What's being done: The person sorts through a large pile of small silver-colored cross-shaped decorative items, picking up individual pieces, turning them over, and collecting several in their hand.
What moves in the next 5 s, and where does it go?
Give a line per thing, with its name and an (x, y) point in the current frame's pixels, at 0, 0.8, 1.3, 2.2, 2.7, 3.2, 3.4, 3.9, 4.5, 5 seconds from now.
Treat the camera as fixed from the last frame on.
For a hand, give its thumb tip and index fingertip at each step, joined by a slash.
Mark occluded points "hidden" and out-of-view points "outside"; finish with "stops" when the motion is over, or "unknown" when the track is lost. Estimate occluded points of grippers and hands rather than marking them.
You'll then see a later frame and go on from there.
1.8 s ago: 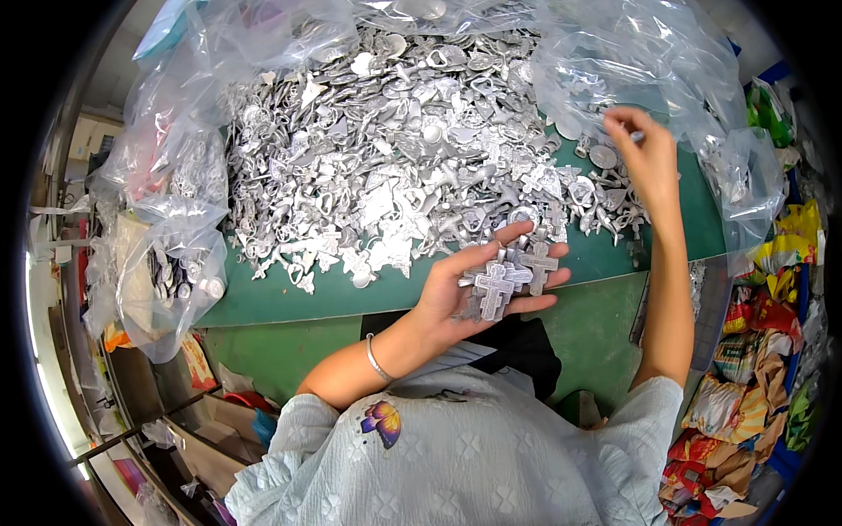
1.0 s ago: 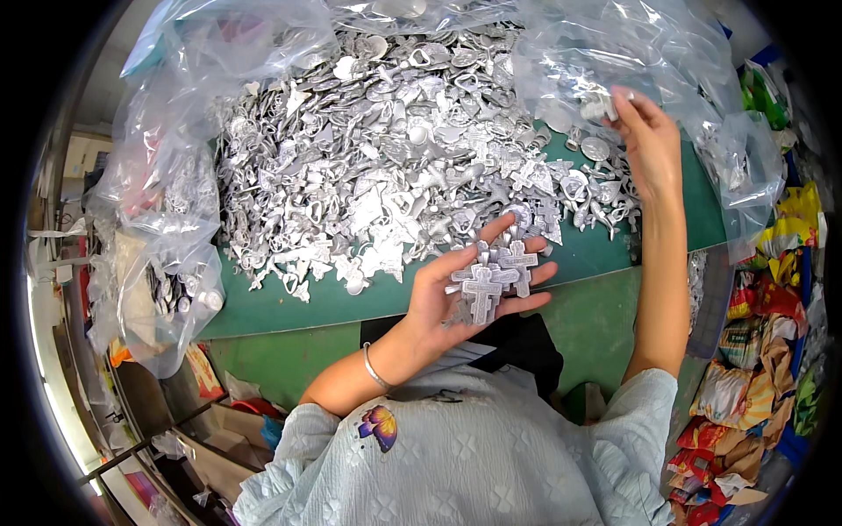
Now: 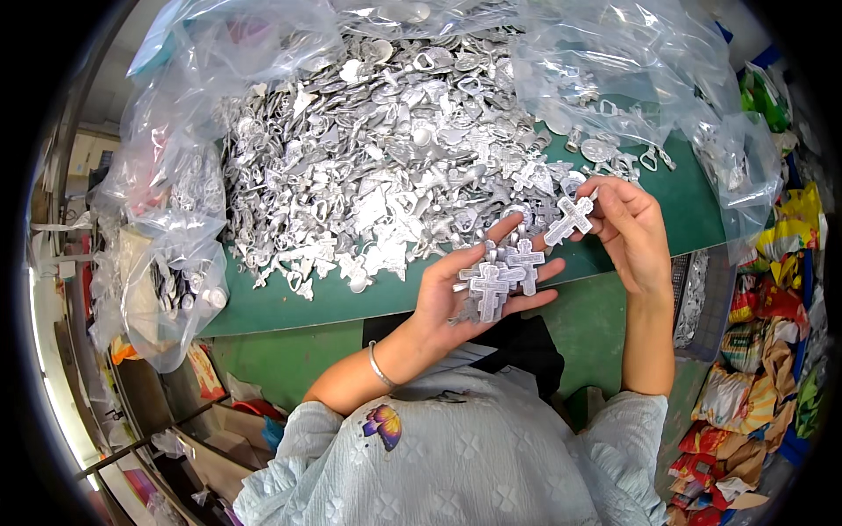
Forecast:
bunch of silver cross pendants: (500, 277) (498, 282) (497, 281) (487, 283) (487, 287) (488, 282) (487, 281) (492, 284) (497, 288) (494, 261)
silver cross pendant: (571, 218) (476, 295) (477, 292) (467, 292) (468, 295) (470, 290) (469, 290) (473, 294) hidden hidden
silver cross pendant: hidden hidden hidden hidden hidden (625, 122) (606, 139) (564, 231) (541, 279) hidden
left hand: (482, 241)/(521, 217) (482, 248)/(515, 221) (482, 247)/(515, 217) (469, 247)/(499, 216) (467, 248)/(499, 219) (465, 243)/(502, 217) (465, 243)/(500, 218) (473, 246)/(509, 220) (468, 241)/(519, 221) (452, 247)/(482, 203)
right hand: (603, 190)/(578, 190) (579, 79)/(580, 72) (578, 83)/(577, 65) (606, 92)/(597, 81) (581, 100)/(574, 88) (621, 139)/(619, 129) (636, 162)/(630, 151) (604, 214)/(589, 212) (558, 242)/(545, 244) (512, 263)/(516, 211)

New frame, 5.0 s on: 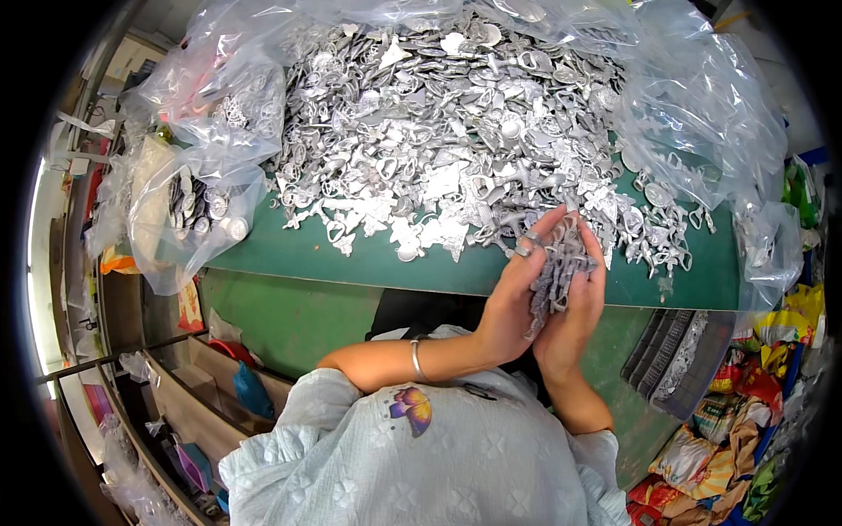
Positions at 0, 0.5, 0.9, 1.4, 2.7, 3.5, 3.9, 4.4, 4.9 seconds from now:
bunch of silver cross pendants: (558, 267) (542, 258) (538, 256) (537, 254) (474, 191) (428, 178) (425, 180) (441, 185) (435, 192)
left hand: (531, 242)/(559, 210) (481, 216)/(533, 189) (471, 211)/(531, 185) (473, 208)/(532, 184) (415, 170)/(459, 142) (395, 166)/(419, 134) (395, 167)/(419, 135) (392, 167)/(421, 134) (387, 167)/(415, 135)
right hand: (575, 274)/(584, 227) (595, 262)/(581, 213) (585, 254)/(588, 219) (597, 254)/(589, 223) (519, 141)/(506, 120) (428, 207)/(445, 177) (436, 192)/(441, 177) (491, 151)/(471, 157) (543, 141)/(546, 112)

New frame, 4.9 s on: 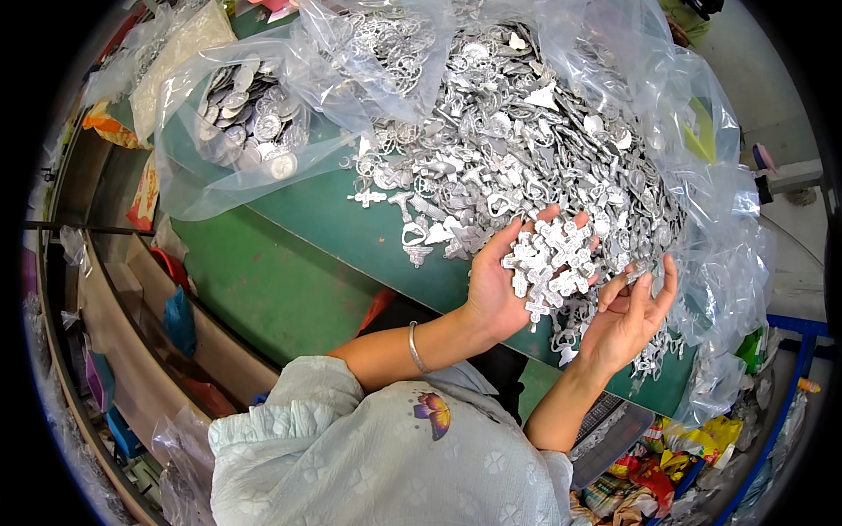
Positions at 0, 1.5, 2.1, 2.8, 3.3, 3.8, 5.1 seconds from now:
bunch of silver cross pendants: (550, 263) (541, 262) (540, 263) (539, 267) (538, 275) (531, 279) (505, 267)
small stack of silver crosses: (641, 267) (614, 254) (618, 241) (618, 270) (621, 276) (623, 282) (531, 331)
left hand: (518, 215)/(556, 204) (510, 218)/(548, 206) (509, 219)/(545, 206) (508, 219)/(549, 207) (504, 223)/(550, 214) (501, 228)/(548, 222) (469, 218)/(515, 205)
right hand: (652, 280)/(658, 256) (631, 255)/(611, 256) (630, 262)/(610, 265) (622, 276)/(613, 277) (615, 290)/(612, 285) (647, 272)/(634, 268) (516, 329)/(534, 320)

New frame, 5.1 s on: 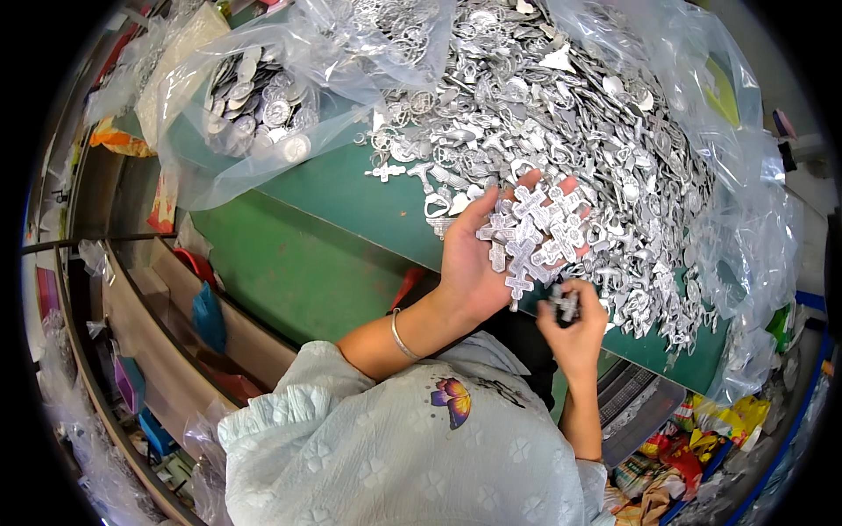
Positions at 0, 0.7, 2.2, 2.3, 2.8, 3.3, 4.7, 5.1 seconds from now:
bunch of silver cross pendants: (534, 234) (544, 256) (543, 254) (542, 250) (541, 253) (539, 254) (543, 255) (546, 264)
small stack of silver crosses: (564, 304) (661, 260) (640, 252) (650, 253) (628, 248) hidden (639, 279) (630, 309)
left hand: (493, 184)/(541, 168) (516, 204)/(561, 200) (513, 201)/(563, 193) (513, 199)/(562, 189) (513, 198)/(567, 193) (521, 195)/(573, 199) (526, 195)/(579, 210) (525, 198)/(585, 220)
right hand: (549, 302)/(567, 292) (628, 245)/(629, 236) (674, 216)/(655, 228) (676, 218)/(663, 222) (585, 222)/(606, 206) (563, 212)/(568, 202) (611, 232)/(606, 224) (610, 251)/(609, 251)

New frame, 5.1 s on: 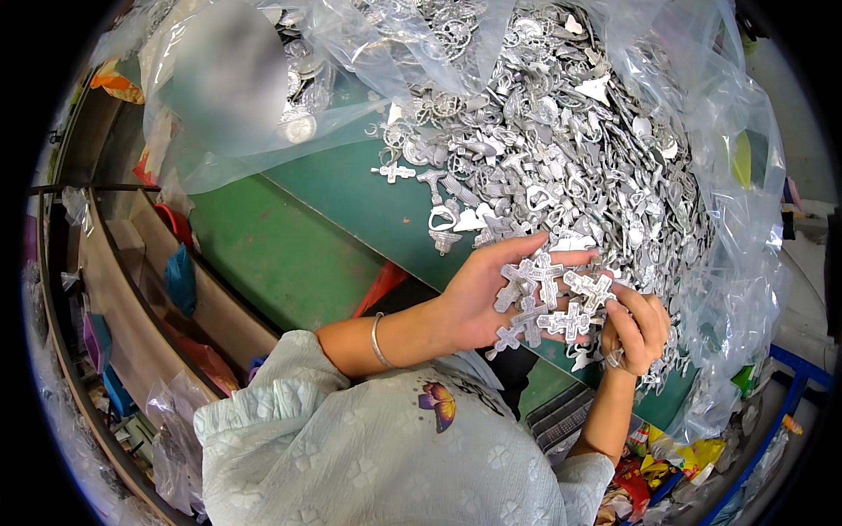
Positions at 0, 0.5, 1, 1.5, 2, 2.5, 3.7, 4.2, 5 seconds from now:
bunch of silver cross pendants: (545, 300) (543, 301) (540, 298) (546, 280) (545, 277) (544, 279) (529, 253) (531, 257) (533, 273)
small stack of silver crosses: (617, 358) (639, 334) (647, 317) (622, 310) (621, 324) (625, 311) (601, 295) (624, 295) (633, 314)
left hand: (539, 232)/(590, 261) (545, 232)/(598, 257) (540, 228)/(594, 258) (526, 217)/(581, 223) (522, 215)/(575, 216) (527, 220)/(580, 222) (494, 198)/(548, 187) (502, 202)/(553, 192) (512, 208)/(567, 212)
right hand: (608, 298)/(608, 299) (630, 294)/(640, 295) (625, 292)/(617, 291) (652, 276)/(638, 292) (579, 303)/(601, 267) (592, 292)/(597, 282) (600, 310)/(605, 248) (620, 297)/(634, 254) (611, 287)/(608, 267)

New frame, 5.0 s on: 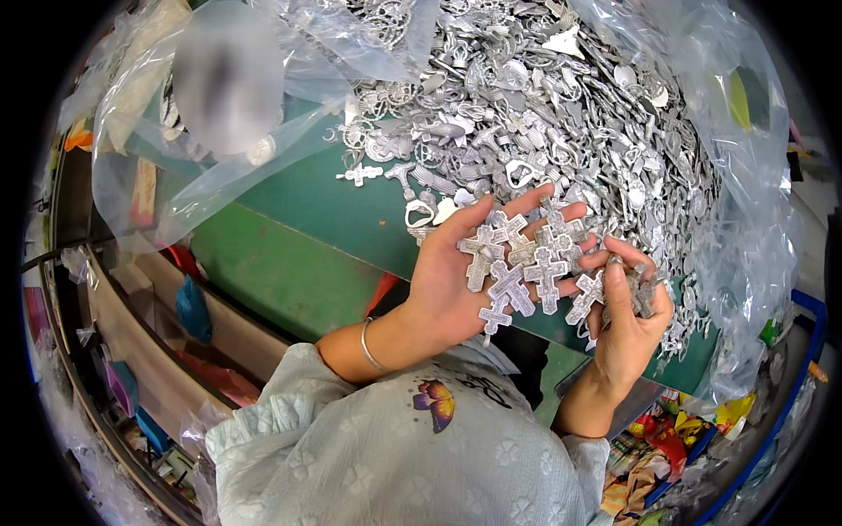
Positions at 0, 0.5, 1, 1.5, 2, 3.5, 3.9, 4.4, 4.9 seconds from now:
bunch of silver cross pendants: (522, 260) (523, 266) (525, 268) hidden hidden (528, 275) (535, 282) (538, 284) (530, 275)
small stack of silver crosses: (641, 291) (645, 297) (645, 298) (649, 298) (650, 296) (647, 291) (650, 292) (642, 279) (637, 313)
right hand: (613, 264)/(608, 240) (621, 264)/(607, 248) (622, 264)/(607, 248) (626, 266)/(612, 253) (627, 266)/(613, 253) (628, 264)/(615, 265) (607, 260)/(622, 272) (607, 258)/(609, 259) (581, 311)/(607, 293)

